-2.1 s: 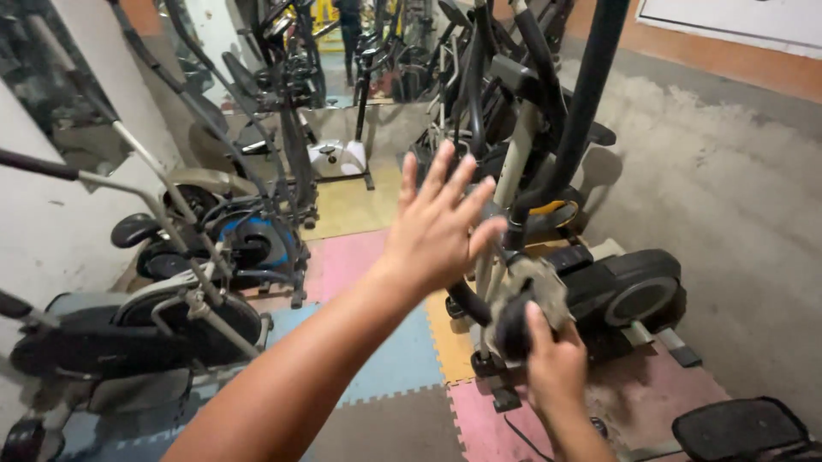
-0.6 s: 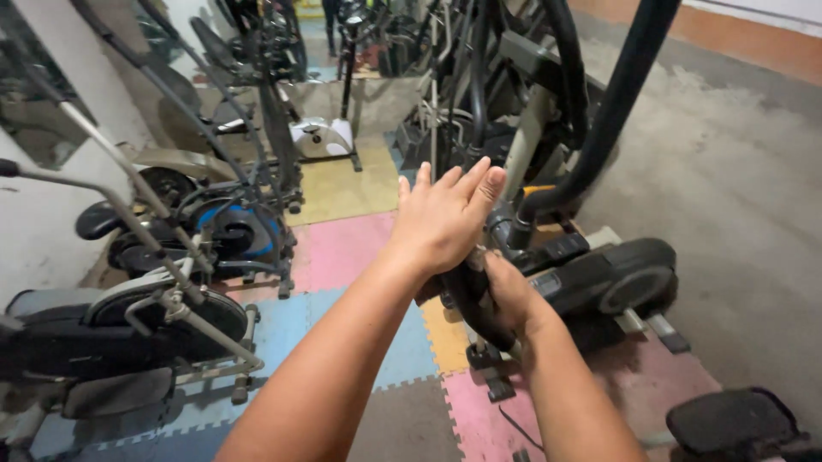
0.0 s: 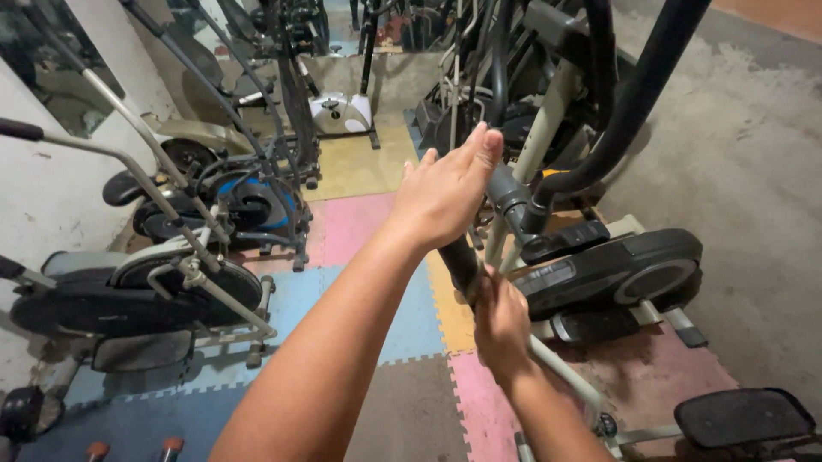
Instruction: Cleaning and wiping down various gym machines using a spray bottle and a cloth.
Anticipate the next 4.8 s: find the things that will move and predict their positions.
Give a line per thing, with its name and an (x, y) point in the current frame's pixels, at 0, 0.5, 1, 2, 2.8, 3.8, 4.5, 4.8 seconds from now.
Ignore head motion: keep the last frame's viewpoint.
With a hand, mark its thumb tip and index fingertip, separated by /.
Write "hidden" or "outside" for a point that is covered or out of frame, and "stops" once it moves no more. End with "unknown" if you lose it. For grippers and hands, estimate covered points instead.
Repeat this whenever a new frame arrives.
beige and dark gray cloth: (478, 287) (440, 262) (492, 318) (561, 376) (587, 396) (603, 443) (552, 383) (545, 382)
left hand: (499, 130)/(482, 128) (492, 150)/(469, 120) (518, 172)/(485, 121) (577, 358)/(552, 302) (580, 350)/(552, 299) (581, 346)/(553, 299) (574, 345)/(560, 296) (567, 343)/(566, 295)
right hand: (476, 278)/(470, 290) (421, 276)/(467, 227) (485, 337)/(516, 302) (545, 376)/(576, 357) (572, 411)/(608, 389) (583, 439)/(607, 418) (556, 395)/(556, 356) (533, 384)/(544, 355)

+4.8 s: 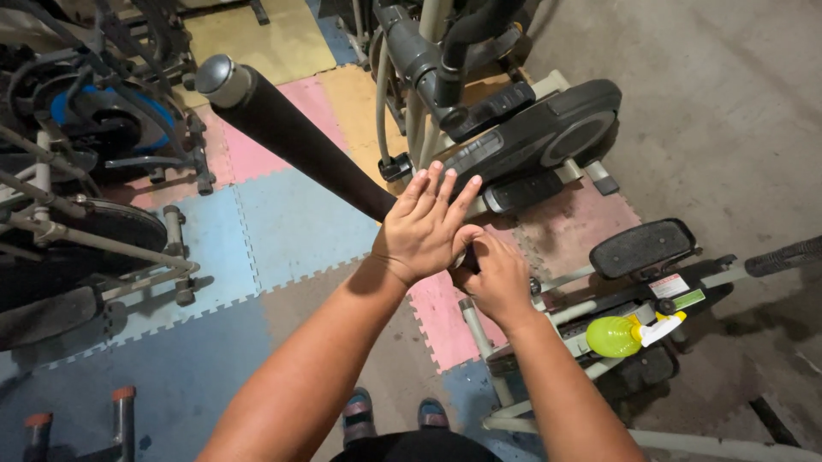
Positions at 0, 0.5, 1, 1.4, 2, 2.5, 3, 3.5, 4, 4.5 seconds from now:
beige and dark gray cloth: (465, 263) (493, 265) (518, 284) (510, 292) (524, 279) (453, 238) (421, 183) (393, 203) (427, 199) (381, 158)
left hand: (481, 227)/(478, 174) (489, 227)/(473, 177) (492, 223)/(478, 175) (494, 220)/(488, 166) (491, 208)/(478, 159) (498, 146)/(480, 52) (412, 23)/outside (389, 38)/outside (385, 40)/outside (307, 18)/outside
right hand: (454, 267)/(463, 237) (468, 272)/(494, 244) (499, 280)/(523, 262) (491, 291)/(514, 270) (522, 289)/(508, 255) (455, 246)/(461, 204) (418, 195)/(419, 174) (421, 105)/(354, 92) (415, 136)/(396, 147) (359, 168)/(352, 147)

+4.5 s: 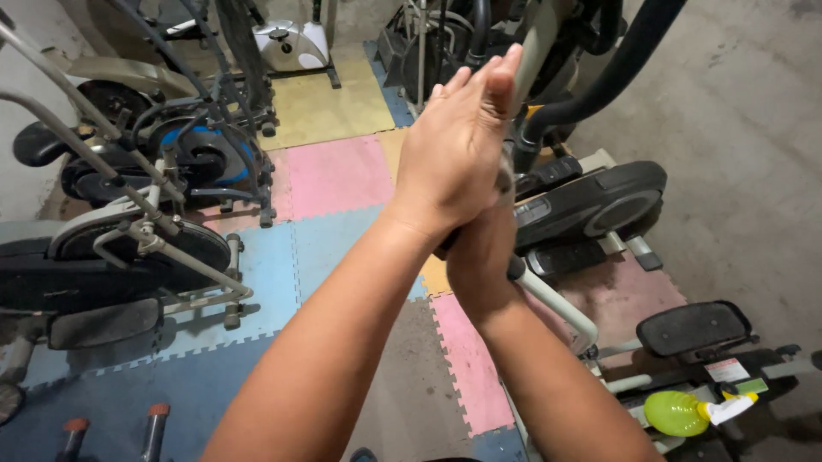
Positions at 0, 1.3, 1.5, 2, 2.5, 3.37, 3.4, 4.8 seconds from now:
beige and dark gray cloth: (501, 186) (426, 226) (431, 196) (402, 132) (426, 89) (483, 96) (485, 92) outside
left hand: (511, 88)/(523, 54) (375, 164)/(388, 153) (376, 144)/(389, 134) (363, 74)/(379, 69) (410, 30)/(434, 42) outside outside outside
right hand: (488, 190)/(474, 178) (437, 222)/(450, 201) (438, 193)/(449, 175) (412, 133)/(417, 127) (419, 98)/(423, 87) (491, 105)/(506, 100) (486, 100)/(503, 97) outside

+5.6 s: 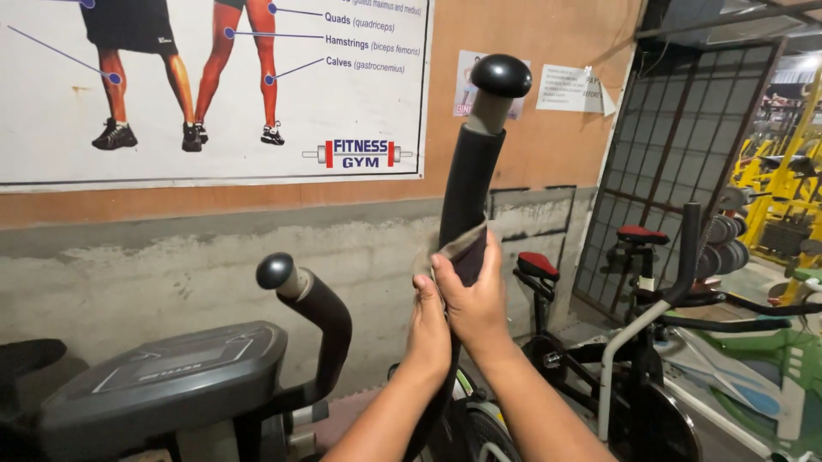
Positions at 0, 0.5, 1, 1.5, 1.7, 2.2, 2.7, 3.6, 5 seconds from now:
beige and dark gray cloth: (462, 254) (460, 142) (451, 272) (436, 381) (416, 426) (432, 390) (434, 403) (421, 440) outside
left hand: (419, 277)/(437, 270) (411, 294)/(429, 279) (376, 389)/(393, 379) (348, 420)/(350, 412) (349, 422)/(349, 412) (350, 417)/(356, 418) (350, 420)/(348, 413) outside outside
right hand: (436, 264)/(472, 225) (437, 155)/(500, 117) (425, 277)/(484, 243) (411, 375)/(464, 351) (400, 419)/(448, 397) (411, 379)/(454, 351) (408, 391)/(459, 365) (401, 415)/(448, 401) outside

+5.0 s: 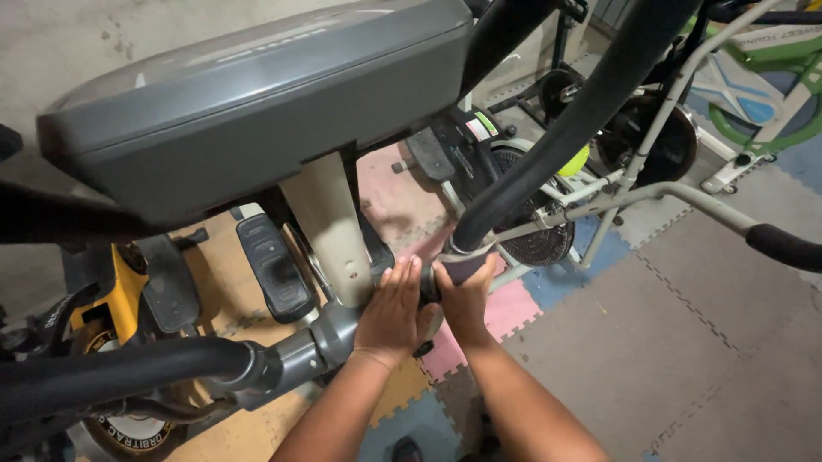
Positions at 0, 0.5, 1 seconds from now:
beige and dark gray cloth: (465, 261) (436, 314) (425, 283)
left hand: (437, 305)/(417, 257) (430, 309)/(414, 266) (413, 307)/(398, 266)
right hand: (425, 263)/(485, 245) (432, 327)/(425, 294) (433, 347)/(418, 284)

